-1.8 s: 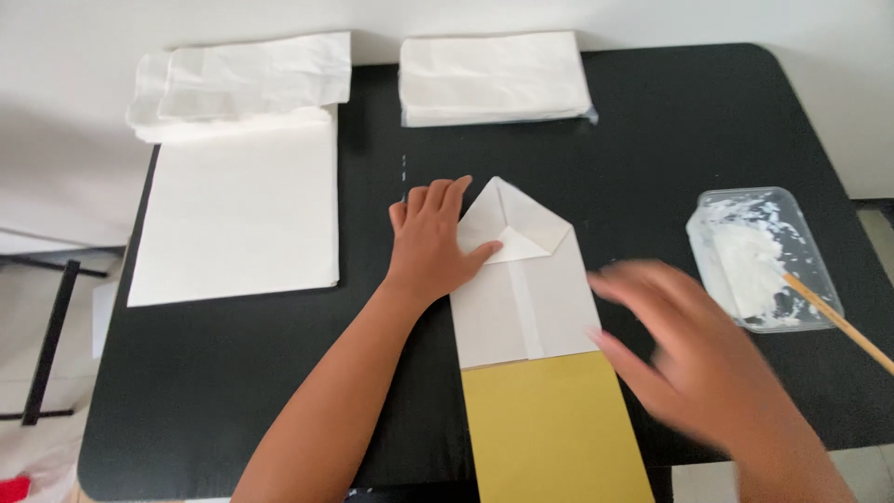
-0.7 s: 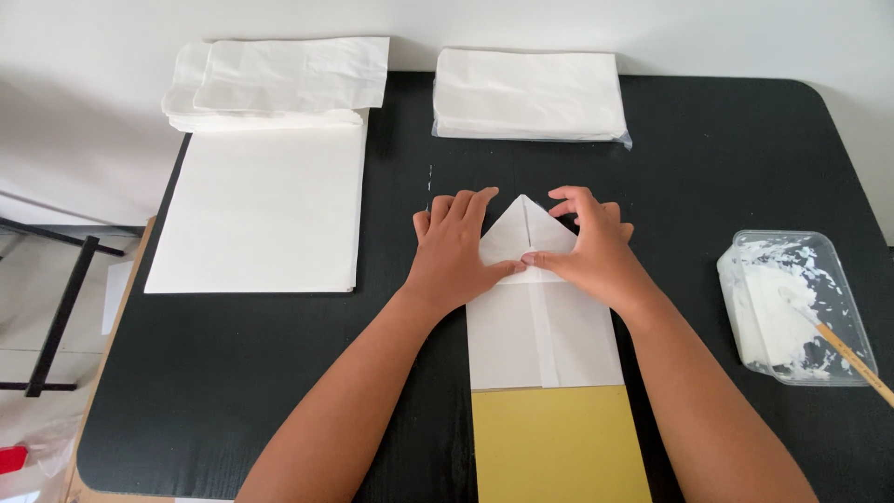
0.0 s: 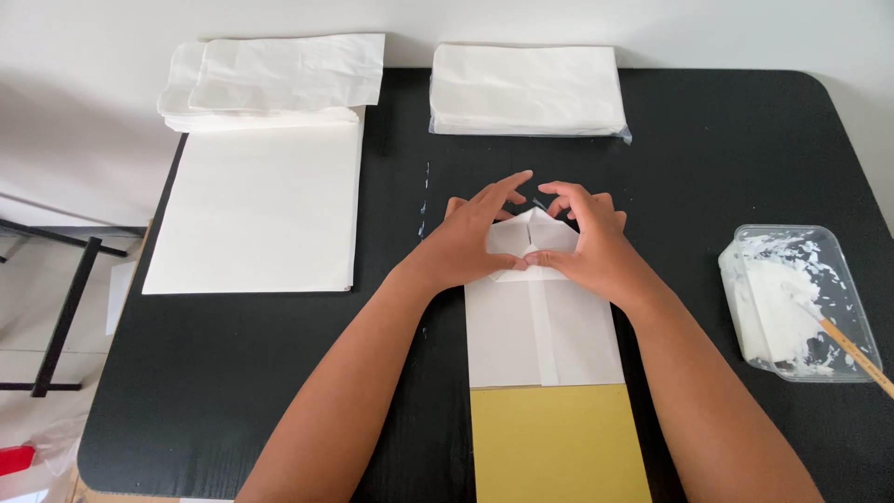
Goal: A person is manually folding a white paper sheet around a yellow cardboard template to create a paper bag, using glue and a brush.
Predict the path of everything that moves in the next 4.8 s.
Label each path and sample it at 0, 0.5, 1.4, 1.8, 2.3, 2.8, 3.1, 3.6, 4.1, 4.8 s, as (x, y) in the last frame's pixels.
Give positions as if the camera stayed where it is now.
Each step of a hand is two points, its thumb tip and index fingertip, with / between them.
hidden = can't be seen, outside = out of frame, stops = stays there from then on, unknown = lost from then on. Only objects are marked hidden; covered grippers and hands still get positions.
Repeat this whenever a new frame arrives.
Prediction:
left hand: (521, 272)/(527, 176) (523, 271)/(535, 197) (523, 269)/(534, 192) (524, 273)/(533, 193) (521, 272)/(527, 195) (521, 270)/(521, 199) (524, 271)/(527, 243) (522, 271)/(527, 260) stops
right hand: (533, 265)/(542, 194) (535, 260)/(538, 206) (538, 273)/(536, 237) (529, 268)/(526, 238) (541, 271)/(527, 239) (547, 260)/(534, 239) (554, 246)/(552, 238) (537, 243)/(558, 208) (548, 235)/(564, 201) (543, 238)/(566, 196)

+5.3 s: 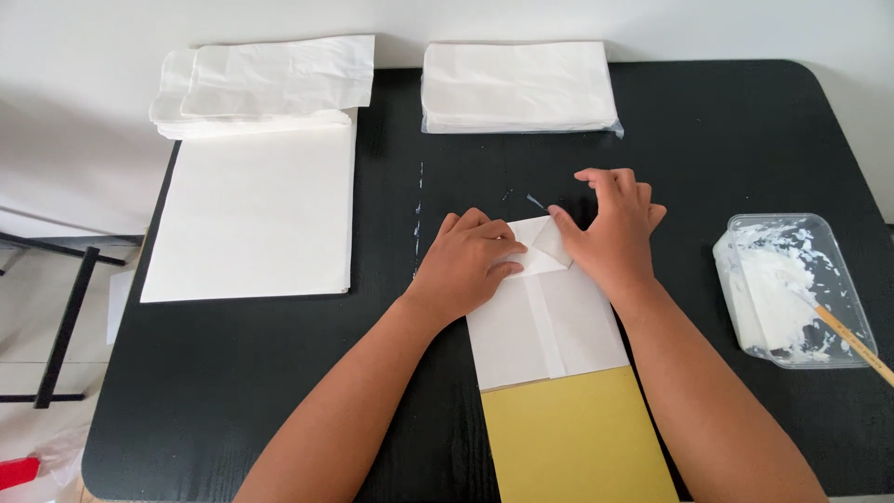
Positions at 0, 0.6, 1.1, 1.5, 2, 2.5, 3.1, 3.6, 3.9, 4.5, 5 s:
left hand: (518, 267)/(519, 252) (520, 268)/(518, 251) (519, 266)/(520, 243) (515, 266)/(519, 227) (511, 261)/(495, 206) (520, 272)/(516, 210) (516, 263)/(511, 203) (522, 270)/(522, 244) (522, 269)/(522, 247) (519, 268)/(521, 253) (519, 268)/(519, 258)
right hand: (558, 212)/(575, 180) (558, 231)/(544, 202) (536, 245)/(535, 206) (529, 247)/(531, 208) (525, 250)/(532, 208) (533, 246)/(541, 203) (532, 244)/(542, 203) (548, 238)/(548, 203) (552, 230)/(554, 196) (569, 213)/(579, 183) (561, 223)/(570, 186)

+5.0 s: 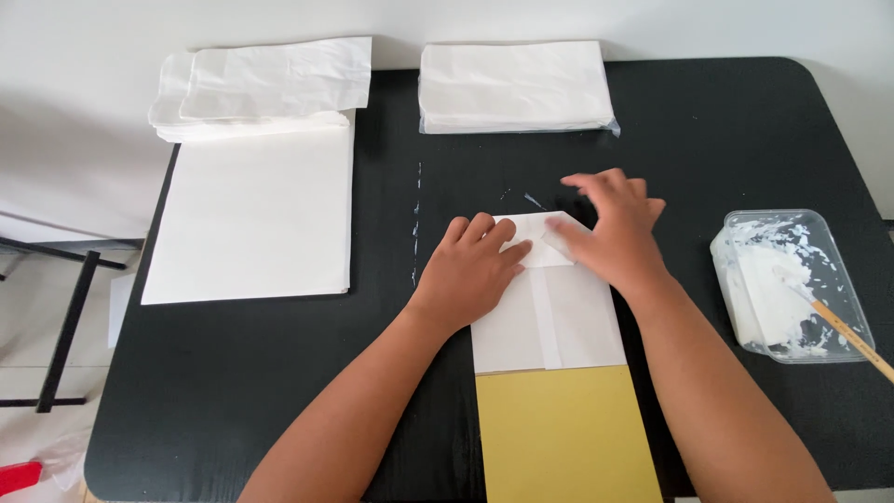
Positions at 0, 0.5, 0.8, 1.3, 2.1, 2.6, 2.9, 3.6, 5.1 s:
left hand: (516, 267)/(517, 257) (517, 265)/(517, 254) (514, 267)/(517, 255) (536, 273)/(532, 237) (520, 254)/(476, 209) (523, 270)/(520, 238) (522, 269)/(526, 253) (520, 269)/(524, 254) (552, 299)/(537, 250)
right hand: (558, 221)/(566, 184) (562, 216)/(575, 181) (576, 203)/(587, 171) (548, 228)/(562, 186) (546, 226)/(559, 189) (546, 225)/(559, 191) (543, 222)/(553, 192) (563, 217)/(573, 178) (542, 229)/(560, 188)

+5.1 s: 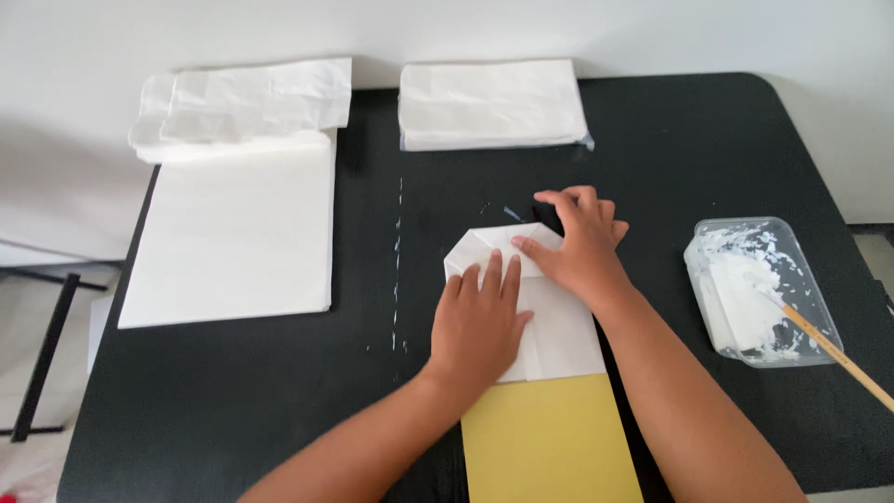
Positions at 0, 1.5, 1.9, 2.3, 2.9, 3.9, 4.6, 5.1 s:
left hand: (533, 312)/(517, 264) (545, 324)/(529, 281) (538, 315)/(527, 268) (507, 290)/(513, 265) (498, 279)/(506, 266) (495, 276)/(497, 278) (492, 275)/(499, 274) (509, 297)/(512, 280)
right hand: (522, 244)/(538, 203) (542, 233)/(556, 191) (531, 243)/(542, 199) (530, 240)/(543, 200) (519, 246)/(530, 203) (549, 226)/(547, 193) (554, 244)/(528, 213) (560, 243)/(532, 211)

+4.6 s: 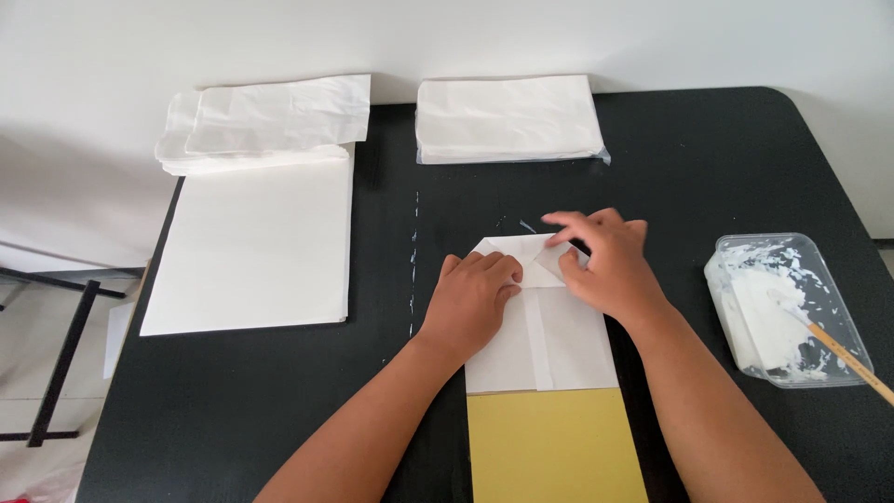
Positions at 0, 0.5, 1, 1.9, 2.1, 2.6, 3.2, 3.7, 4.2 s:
left hand: (509, 287)/(515, 287) (526, 310)/(528, 293) (531, 311)/(538, 280) (526, 313)/(528, 285) (530, 312)/(531, 279) (513, 287)/(500, 236) (515, 285)/(509, 254) (516, 284)/(519, 265) (514, 281)/(519, 265)
right hand: (571, 256)/(545, 225) (577, 256)/(549, 223) (572, 256)/(547, 223) (573, 259)/(533, 228) (570, 261)/(535, 233) (539, 269)/(527, 236) (545, 266)/(536, 235) (557, 252)/(543, 230) (569, 246)/(550, 222)

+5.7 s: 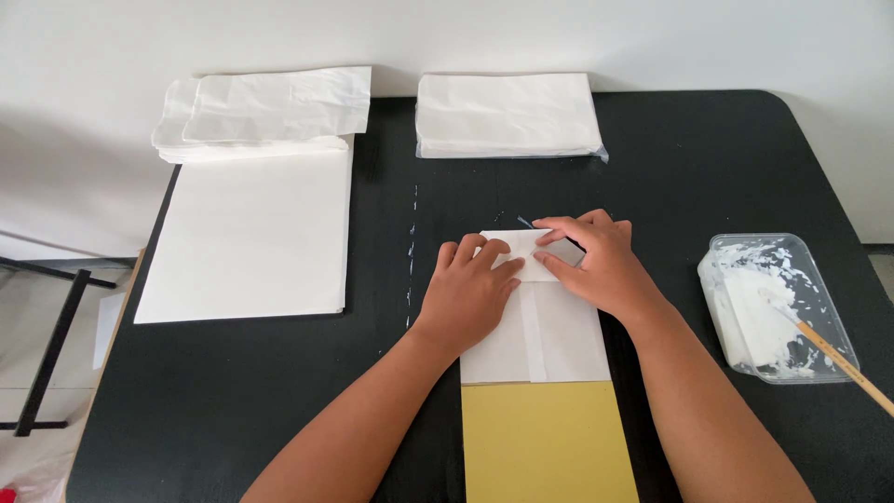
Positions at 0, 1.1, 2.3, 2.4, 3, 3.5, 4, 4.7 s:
left hand: (511, 283)/(515, 271) (511, 283)/(518, 267) (519, 288)/(521, 262) (518, 288)/(521, 261) (505, 275)/(517, 262) (494, 266)/(505, 251) (520, 291)/(522, 267) (518, 293)/(522, 262)
right hand: (544, 257)/(533, 228) (548, 251)/(540, 220) (546, 251)/(542, 227) (546, 251)/(542, 227) (545, 251)/(543, 228) (545, 251)/(542, 228) (536, 248)/(536, 223) (551, 234)/(562, 206)

